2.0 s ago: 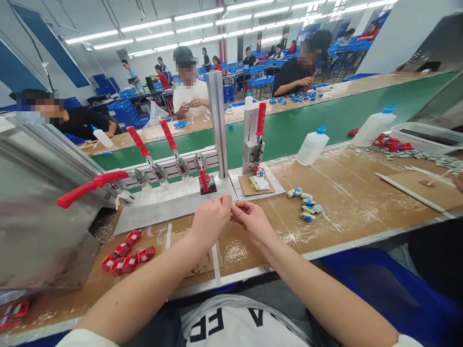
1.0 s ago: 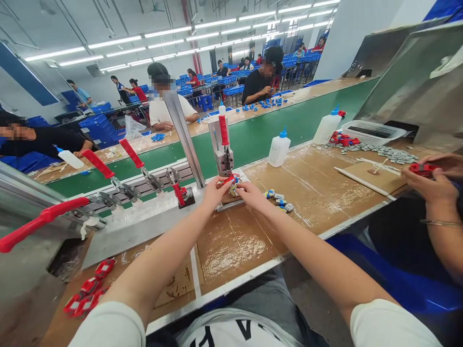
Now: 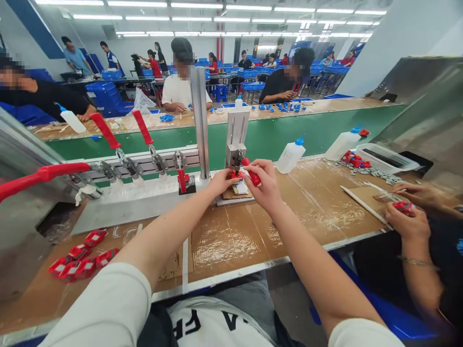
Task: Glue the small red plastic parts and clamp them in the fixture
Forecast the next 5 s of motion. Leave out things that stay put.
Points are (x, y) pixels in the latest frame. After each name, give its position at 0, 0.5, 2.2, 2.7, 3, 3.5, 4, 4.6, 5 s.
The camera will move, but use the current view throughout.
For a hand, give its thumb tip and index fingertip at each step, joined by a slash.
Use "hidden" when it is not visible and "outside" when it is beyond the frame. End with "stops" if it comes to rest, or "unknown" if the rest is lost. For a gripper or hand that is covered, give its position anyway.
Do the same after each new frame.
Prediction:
red-handled toggle clamp lever: (252, 173) (250, 177) (240, 177) stops
small red plastic shell: (108, 257) (108, 257) (108, 257) (108, 257) (112, 250) (166, 215) (167, 216) (170, 220) (171, 220)
thin glue applicator stick: hidden hidden hidden hidden hidden hidden (155, 258) (177, 211) (175, 213)
left hand: (239, 180)/(237, 174) (240, 180)/(237, 174) (143, 212)/(154, 200) (101, 274)/(101, 262) (119, 251)/(114, 248) (174, 219)/(173, 212) (173, 223)/(174, 213) (175, 227)/(176, 219) (176, 228)/(177, 220)

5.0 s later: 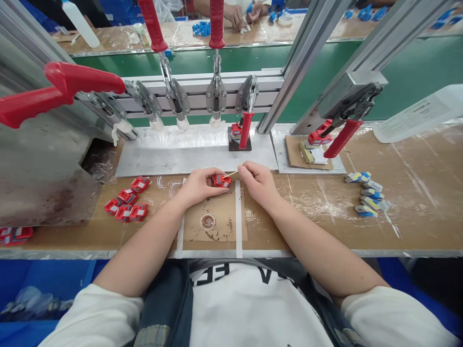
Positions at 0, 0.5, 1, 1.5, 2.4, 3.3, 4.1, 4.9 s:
thin glue applicator stick: (231, 173) (237, 172) (239, 172) (238, 175) (239, 174) (211, 221) (233, 178) (235, 175)
right hand: (237, 166)/(248, 180) (229, 172)/(240, 184) (234, 172)/(240, 184) (233, 175)/(243, 187) (235, 173)/(245, 187) (208, 220)/(223, 227) (229, 175)/(245, 190) (231, 171)/(245, 185)

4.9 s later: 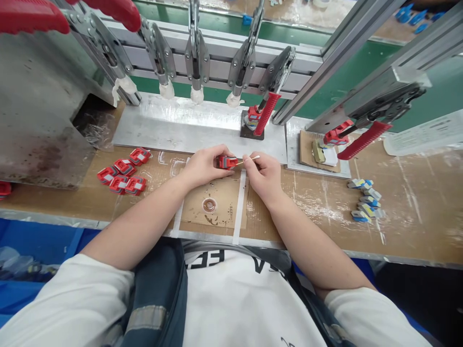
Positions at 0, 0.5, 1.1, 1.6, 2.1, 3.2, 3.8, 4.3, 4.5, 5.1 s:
small red plastic shell: (226, 162) (225, 160) (225, 153) (225, 144) (267, 164) (276, 171) (258, 152) (248, 141) (237, 125) (254, 116)
thin glue applicator stick: (247, 160) (220, 198) (211, 206) (211, 206) hidden hidden hidden hidden hidden hidden
gray, blue and yellow plastic part: hidden hidden hidden (362, 211) (329, 190) (297, 173) (273, 153) (260, 142) hidden hidden
red-handled toggle clamp lever: (266, 114) (266, 114) (266, 114) (266, 114) (266, 114) (266, 114) (266, 114) (266, 114) (266, 114) (313, 78)
red and blue plastic assembly: (252, 116) (252, 116) (252, 116) (252, 116) (252, 116) (252, 116) (252, 116) (252, 116) (252, 116) (292, 121)
left hand: (234, 174)/(230, 163) (232, 173)/(229, 160) (236, 166)/(228, 150) (235, 155)/(227, 141) (277, 185)/(268, 159) (281, 189)/(278, 172) (242, 154)/(265, 139) (254, 151)/(251, 139) (242, 137)/(239, 127) (257, 124)/(255, 114)
right hand: (243, 156)/(254, 173) (215, 196)/(231, 206) (221, 221)/(240, 212) (366, 212)/(359, 209) (346, 192)/(323, 178) (298, 183)/(287, 168) (250, 154)/(250, 141) (265, 136)/(263, 128) (278, 118)/(272, 127) (327, 83)/(304, 74)

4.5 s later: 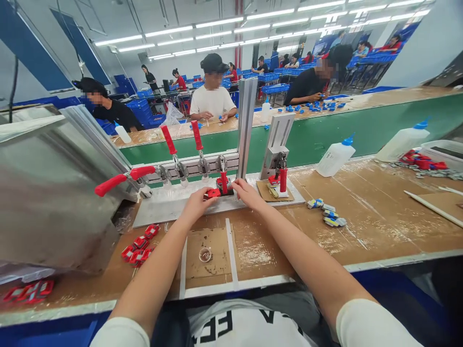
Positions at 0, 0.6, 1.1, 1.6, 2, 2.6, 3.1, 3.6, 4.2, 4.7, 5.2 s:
red and blue plastic assembly: (273, 180) (273, 180) (273, 180) (273, 180) (273, 180) (273, 180) (273, 180) (273, 180) (273, 180) (273, 180) (298, 179)
red-handled toggle clamp lever: (283, 179) (283, 179) (283, 179) (283, 179) (283, 179) (283, 179) (283, 179) (283, 179) (301, 169) (292, 135) (292, 135)
small red plastic shell: (213, 193) (223, 184) (222, 182) (222, 183) (224, 183) (220, 183) (226, 179) (224, 180) (220, 182) stops
red and blue plastic assembly: (221, 183) (231, 187) (229, 189) (225, 194) (225, 194) (264, 177) (286, 166) (259, 165) (259, 165) (259, 165) hidden
left hand: (217, 199)/(215, 194) (227, 188)/(225, 182) (226, 185)/(224, 180) (227, 186)/(226, 180) (227, 186)/(226, 180) (225, 186)/(225, 180) (228, 183)/(224, 178) (227, 183)/(222, 179) (225, 185)/(224, 179) (183, 212)/(187, 203) (157, 265)/(155, 253)
right hand: (232, 184)/(233, 188) (225, 177)/(224, 171) (225, 178)/(225, 178) (224, 191)/(225, 188) (227, 188)/(226, 185) (222, 196)/(222, 196) (292, 161)/(290, 157) (290, 155)/(289, 154) (316, 163)/(311, 177) (297, 153)/(298, 151) (295, 174)/(296, 171)

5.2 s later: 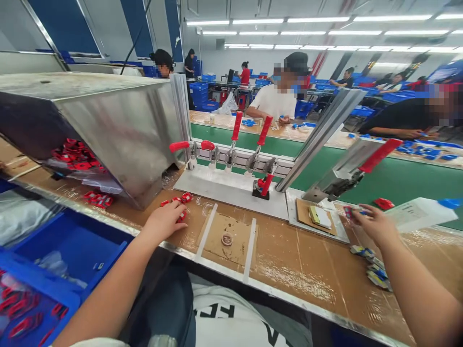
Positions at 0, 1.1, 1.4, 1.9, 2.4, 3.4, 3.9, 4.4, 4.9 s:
thin glue applicator stick: hidden (233, 233) (245, 225) (253, 209) (253, 210) (255, 210) (254, 212) (252, 211) (236, 234)
small red plastic shell: (180, 216) (241, 202) (241, 211) stops
left hand: (185, 223)/(185, 213) (247, 211)/(249, 201) (244, 220)/(249, 213) stops
right hand: (351, 207)/(353, 204) (232, 232)/(245, 238) (243, 222)/(256, 231) (252, 206)/(259, 218) (253, 207)/(259, 219) (256, 208)/(266, 218) (255, 210)/(264, 220) (252, 210)/(261, 220) (235, 231)/(248, 238)

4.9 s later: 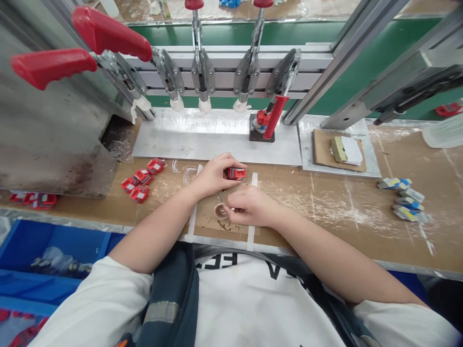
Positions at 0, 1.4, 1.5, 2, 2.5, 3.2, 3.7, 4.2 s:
thin glue applicator stick: (229, 210) (250, 173) (251, 172) (226, 208) (221, 209) hidden hidden hidden
small red plastic shell: (235, 173) (235, 173) (234, 173) (232, 170) (235, 160) (274, 187) (318, 217) (338, 211)
gray, blue and yellow plastic part: hidden hidden hidden hidden hidden (425, 185) (372, 244) (395, 233)
left hand: (238, 181)/(245, 171) (239, 182)/(244, 173) (239, 181)/(245, 173) (240, 180)/(243, 167) (244, 169)/(237, 154) (284, 205)/(277, 165) (346, 240)/(318, 200) (370, 229)/(335, 201)
right hand: (226, 205)/(245, 211) (250, 171)/(265, 182) (252, 171)/(266, 181) (228, 202)/(245, 210) (369, 169)/(364, 169) (399, 193)/(410, 173) (368, 251)/(363, 232) (381, 239)/(399, 222)

